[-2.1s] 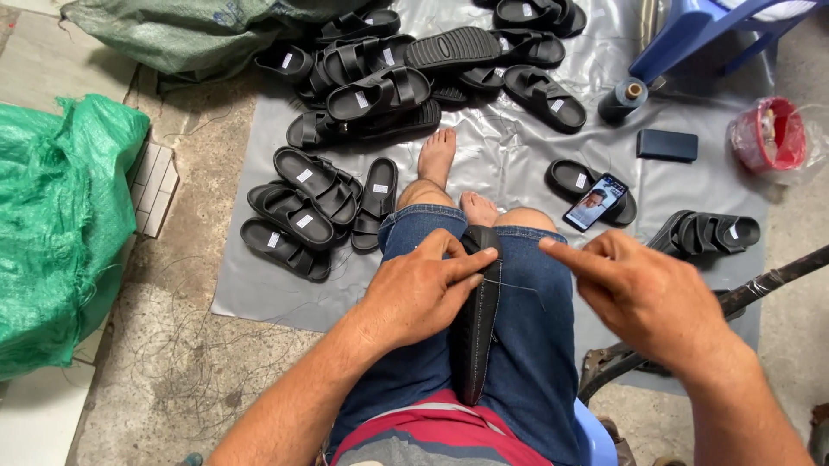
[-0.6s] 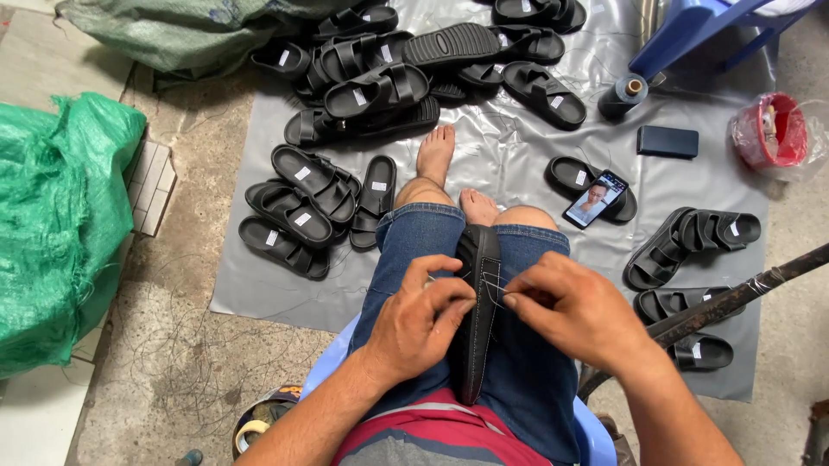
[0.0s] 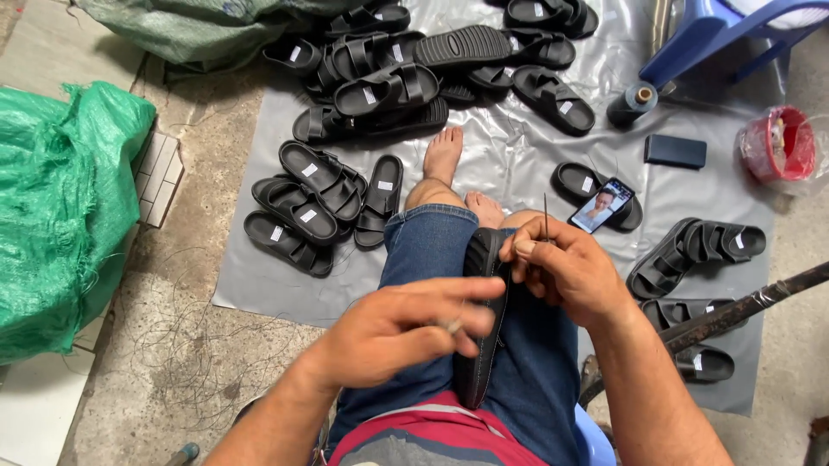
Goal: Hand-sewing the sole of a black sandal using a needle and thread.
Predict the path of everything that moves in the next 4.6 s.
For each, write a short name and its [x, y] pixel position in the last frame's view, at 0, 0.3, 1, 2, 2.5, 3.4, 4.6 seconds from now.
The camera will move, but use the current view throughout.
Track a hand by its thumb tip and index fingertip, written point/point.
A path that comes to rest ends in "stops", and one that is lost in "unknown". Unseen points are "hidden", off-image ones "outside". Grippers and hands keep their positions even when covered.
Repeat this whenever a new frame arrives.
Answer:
sewing awl needle with wooden handle: [545, 227] [555, 229] [513, 323] [584, 300] [502, 284] [509, 279] [503, 283]
thin sewing thread: [500, 264] [498, 268] [491, 308] [482, 290] [490, 294] hidden hidden
left hand: [452, 339]/[485, 325] [463, 295]/[483, 263] [479, 343]/[467, 287] [427, 309]/[436, 302] [476, 310]/[479, 257] [494, 301]/[493, 248] [465, 289]/[476, 281]
right hand: [517, 239]/[512, 253] [522, 247]/[530, 254] [511, 333]/[513, 345] [572, 309]/[571, 289] [532, 300]/[508, 288] [533, 289]/[512, 281] [523, 294]/[502, 281]

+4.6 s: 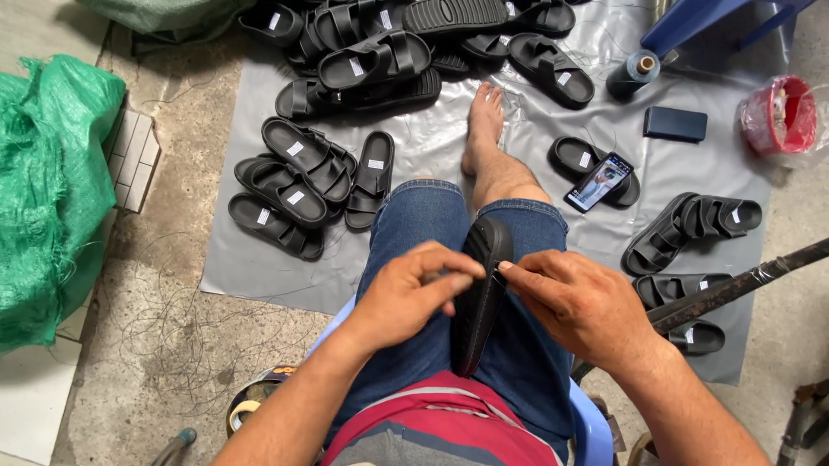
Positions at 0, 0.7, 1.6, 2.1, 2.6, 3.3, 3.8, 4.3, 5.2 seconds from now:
black sandal with stitched sole: [479, 298] [479, 305] [480, 320] [484, 309] [479, 308] [480, 310] [476, 307] [477, 302] [481, 302]
sewing awl needle with wooden handle: [503, 271] [543, 272] [562, 279] [571, 276] [541, 303] [542, 300] [558, 217] [562, 214] [500, 263]
thin sewing thread: hidden [517, 268] [530, 277] [515, 269] [499, 279] [496, 283] [496, 265] [453, 272] [390, 281]
left hand: [462, 279]/[474, 269] [494, 297]/[500, 247] [514, 274]/[514, 263] [498, 271]/[498, 266] [479, 280]/[487, 275] [475, 299]/[485, 295] [427, 355]/[445, 361] [453, 288]/[475, 268] [481, 297]/[473, 272]
right hand: [524, 282]/[502, 269] [588, 311]/[543, 265] [583, 299]/[544, 253] [537, 281]/[536, 227] [508, 290]/[507, 295] [505, 299]/[510, 299] [527, 229]/[524, 242] [522, 235]/[527, 249] [535, 280]/[502, 260]

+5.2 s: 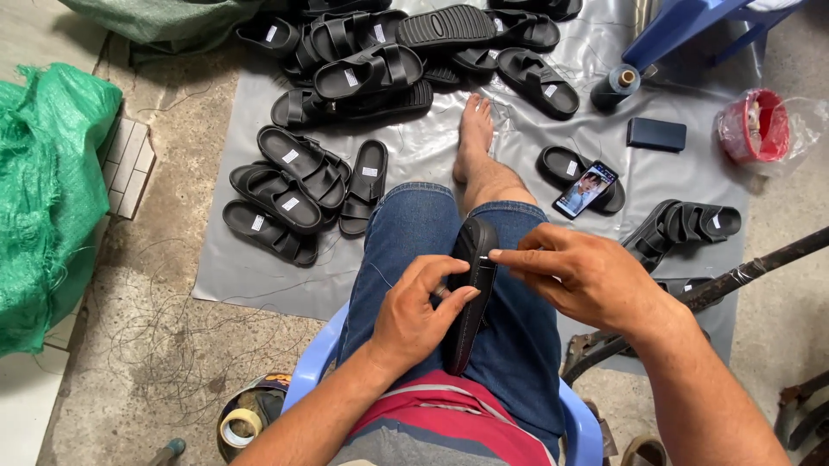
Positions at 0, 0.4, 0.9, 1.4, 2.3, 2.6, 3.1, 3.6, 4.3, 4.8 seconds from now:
black sandal with stitched sole: [471, 295] [470, 292] [469, 296] [471, 295] [471, 278] [478, 294] [481, 295] [473, 295] [481, 303] [481, 301]
sewing awl needle with wooden handle: [490, 259] [491, 257] [488, 261] [492, 260] [492, 261] hidden hidden hidden [555, 261] [541, 270]
thin sewing thread: [383, 277] [384, 275] [383, 279] [386, 281] [387, 290] hidden hidden hidden [526, 256] [513, 263]
left hand: [472, 292]/[464, 267] [470, 288]/[463, 265] [467, 289]/[466, 265] [469, 288]/[469, 267] [484, 292]/[484, 270] [461, 295]/[470, 277] [465, 287]/[483, 275] [449, 277]/[492, 248] [505, 268]/[509, 258] [495, 266]/[505, 251]
right hand: [523, 275]/[491, 256] [529, 271]/[491, 253] [525, 274]/[486, 257] [524, 277]/[489, 256] [505, 266]/[497, 262] [501, 269]/[502, 258] [509, 279]/[497, 257] [516, 283]/[494, 260] [567, 282]/[549, 236] [502, 261]/[500, 253]

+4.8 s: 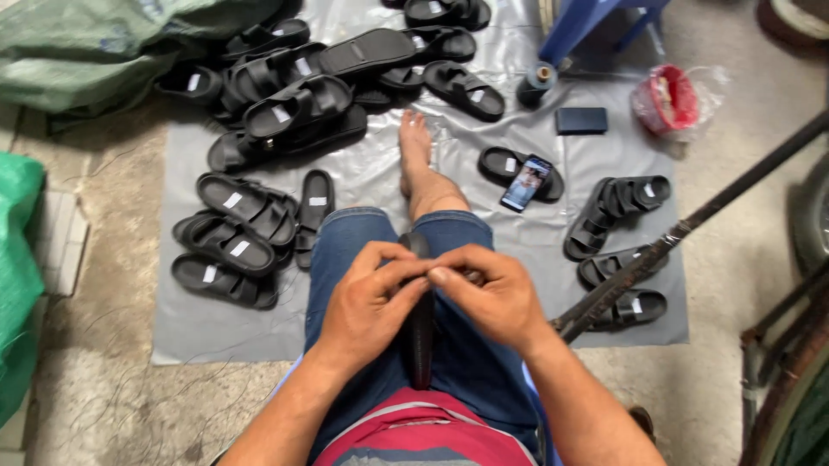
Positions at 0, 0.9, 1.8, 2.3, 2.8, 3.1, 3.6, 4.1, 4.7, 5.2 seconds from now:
sewing awl needle with wooden handle: [471, 276] [467, 301] [463, 278] [448, 292] [441, 271] [449, 269] [465, 284] [446, 264] [425, 272] [440, 269]
thin sewing thread: [442, 274] [422, 291] [425, 277] [427, 287] [417, 300] [387, 289] [424, 274] [383, 281] [427, 283] [418, 286]
left hand: [426, 280]/[432, 265] [410, 290]/[412, 283] [414, 275]/[420, 266] [412, 315]/[418, 301] [384, 307]/[391, 288] [306, 376]/[338, 383] [394, 294]/[405, 270] [285, 278]/[275, 257] [409, 297]/[404, 246] [428, 291]/[419, 242]
right hand: [434, 274]/[430, 266] [430, 311]/[429, 278] [433, 281]/[435, 291] [442, 300]/[445, 293] [427, 270]/[424, 260] [425, 266]/[424, 260] [438, 273]/[442, 278] [471, 272]/[447, 251] [459, 274]/[425, 268] [472, 277]/[439, 267]

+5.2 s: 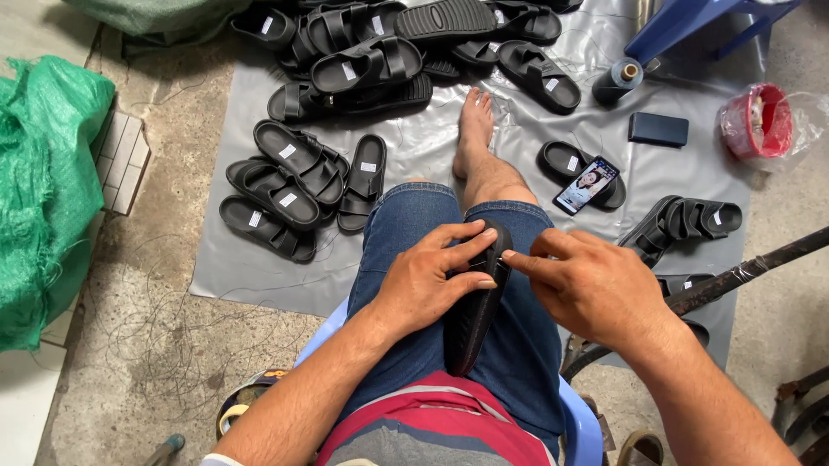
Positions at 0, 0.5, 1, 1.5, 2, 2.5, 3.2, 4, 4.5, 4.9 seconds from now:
sewing awl needle with wooden handle: [505, 261] [501, 262] [507, 263] [502, 262] [545, 249] [541, 276] [505, 259] [523, 262] [507, 270] [492, 266]
thin sewing thread: [483, 275] [472, 276] [462, 277] [479, 258] [515, 266] [499, 270] [485, 264] [488, 256] [424, 261] hidden
left hand: [492, 281]/[492, 230] [498, 284]/[495, 228] [423, 299]/[426, 298] [468, 272]/[475, 240] [494, 291]/[504, 240] [487, 263]/[494, 253] [448, 280]/[456, 267] [461, 272]/[475, 249] [348, 233]/[337, 222] [474, 288]/[484, 231]
right hand: [539, 276]/[505, 259] [514, 266]/[506, 261] [524, 272]/[513, 265] [515, 276]/[506, 263] [589, 283]/[548, 240] [514, 271]/[503, 265] [509, 258]/[499, 252] [499, 249]/[498, 247] [541, 297]/[514, 264] [527, 286]/[498, 266]

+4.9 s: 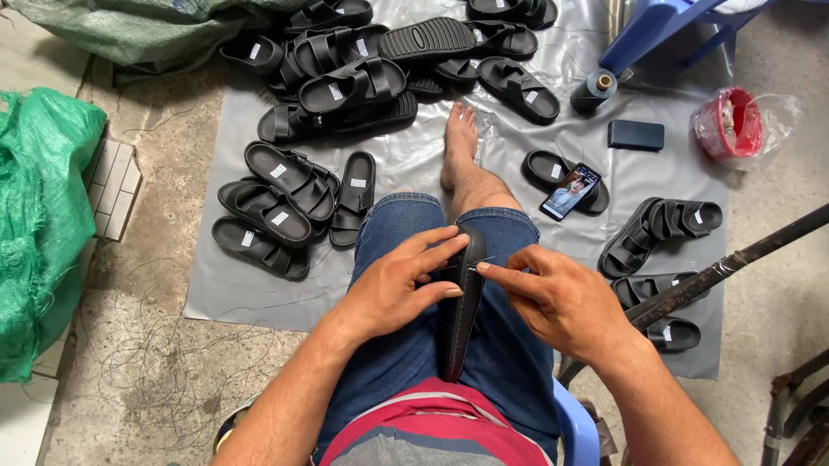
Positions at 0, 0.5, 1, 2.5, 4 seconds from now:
sewing awl needle with wooden handle: [477, 269] [486, 270] [479, 265] [517, 274] [473, 301]
thin sewing thread: hidden hidden hidden [489, 267] [458, 270]
left hand: [460, 291]/[466, 236] [474, 290]/[474, 235] [475, 289]/[473, 233] [442, 287]/[468, 232] [372, 284]/[379, 308]
right hand: [511, 287]/[482, 269] [515, 283]/[487, 270] [496, 275]/[488, 264] [558, 303]/[521, 270] [471, 290]/[471, 280]

